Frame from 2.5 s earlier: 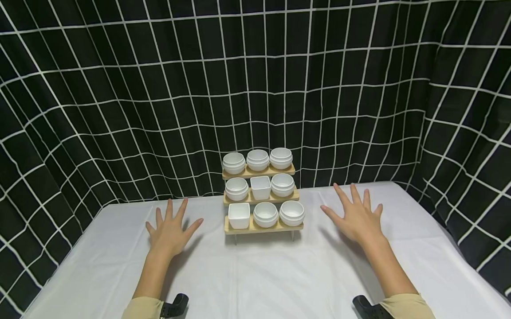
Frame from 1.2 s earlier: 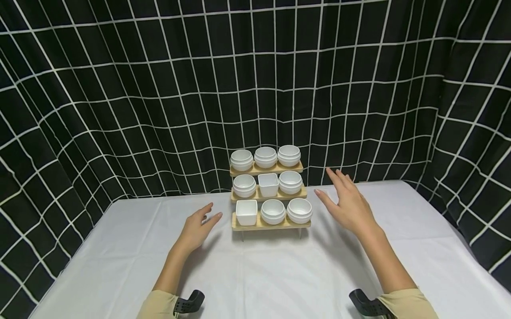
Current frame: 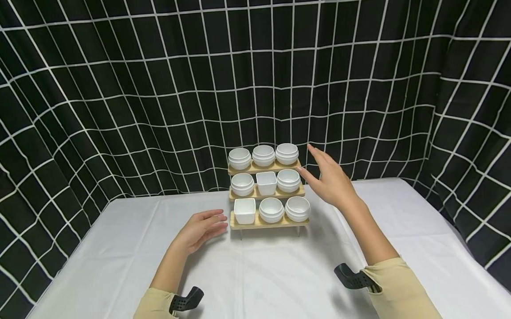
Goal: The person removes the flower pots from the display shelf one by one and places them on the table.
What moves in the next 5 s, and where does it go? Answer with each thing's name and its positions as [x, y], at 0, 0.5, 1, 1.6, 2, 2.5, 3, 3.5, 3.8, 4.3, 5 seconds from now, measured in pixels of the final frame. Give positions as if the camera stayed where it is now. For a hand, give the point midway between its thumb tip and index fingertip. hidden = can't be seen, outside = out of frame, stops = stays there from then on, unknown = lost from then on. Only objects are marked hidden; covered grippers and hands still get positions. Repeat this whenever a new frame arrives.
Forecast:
left hand: [237, 209] [242, 211] [245, 214] stops
right hand: [310, 157] [304, 151] [296, 147] [284, 146] [278, 148] [268, 152] [261, 149] [255, 150] [251, 149] [248, 151] [247, 155]

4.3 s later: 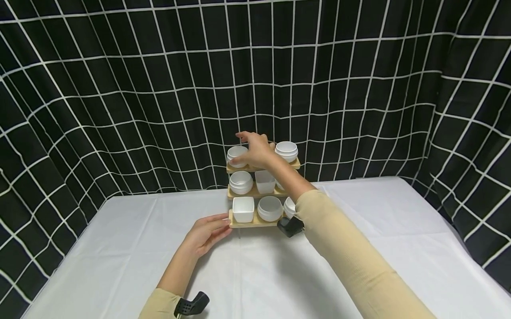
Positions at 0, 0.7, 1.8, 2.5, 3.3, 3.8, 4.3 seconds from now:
round white ceramic pot: [237, 157] [237, 156] [236, 154] [235, 148] [241, 151] [241, 156] [244, 166]
right hand: [247, 149] [246, 154] [245, 156] [244, 150] [248, 153] [249, 157] [252, 165]

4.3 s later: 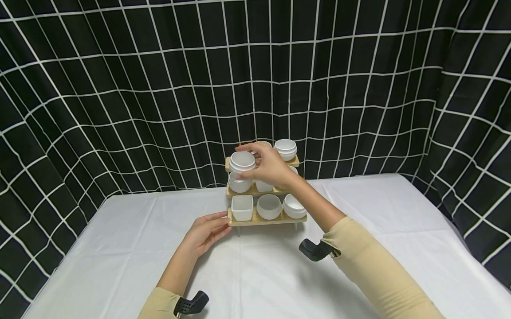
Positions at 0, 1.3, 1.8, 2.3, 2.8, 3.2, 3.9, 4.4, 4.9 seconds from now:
round white ceramic pot: [243, 164] [253, 181] [256, 194] [255, 205] [255, 212] [253, 219] [251, 227] [247, 232] [245, 239]
right hand: [250, 163] [259, 178] [262, 190] [261, 201] [261, 207] [259, 213] [259, 219] [257, 225] [254, 232]

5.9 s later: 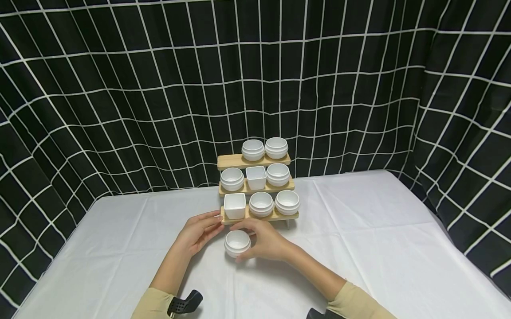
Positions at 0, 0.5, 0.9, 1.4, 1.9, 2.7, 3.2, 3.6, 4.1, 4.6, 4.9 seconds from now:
right hand: [247, 236] [246, 240] [244, 241] [242, 242] [242, 238] [245, 230] [245, 227] [244, 226] [244, 225] [245, 223] [248, 219]

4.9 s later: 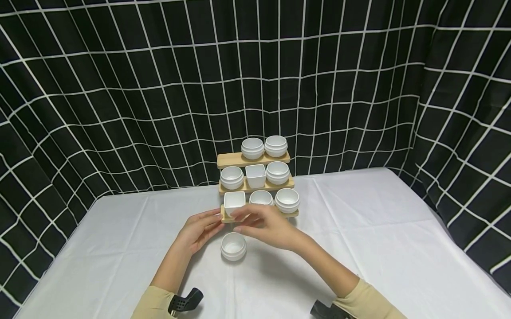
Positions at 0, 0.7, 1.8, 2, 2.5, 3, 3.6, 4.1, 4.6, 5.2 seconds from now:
right hand: [247, 217] [257, 201] [265, 180] [266, 176] [268, 162] [269, 151] [266, 139] [263, 136] [262, 135] [256, 137]

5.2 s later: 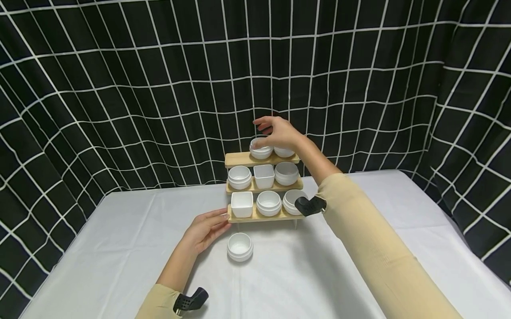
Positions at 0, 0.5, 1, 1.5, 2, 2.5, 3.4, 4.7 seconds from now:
round white ceramic pot: [260, 149] [258, 149] [257, 149] [256, 149] [253, 150] [252, 149] [250, 147] [254, 160]
right hand: [265, 137] [263, 141] [261, 147] [262, 151] [255, 153] [254, 149] [253, 146] [261, 159]

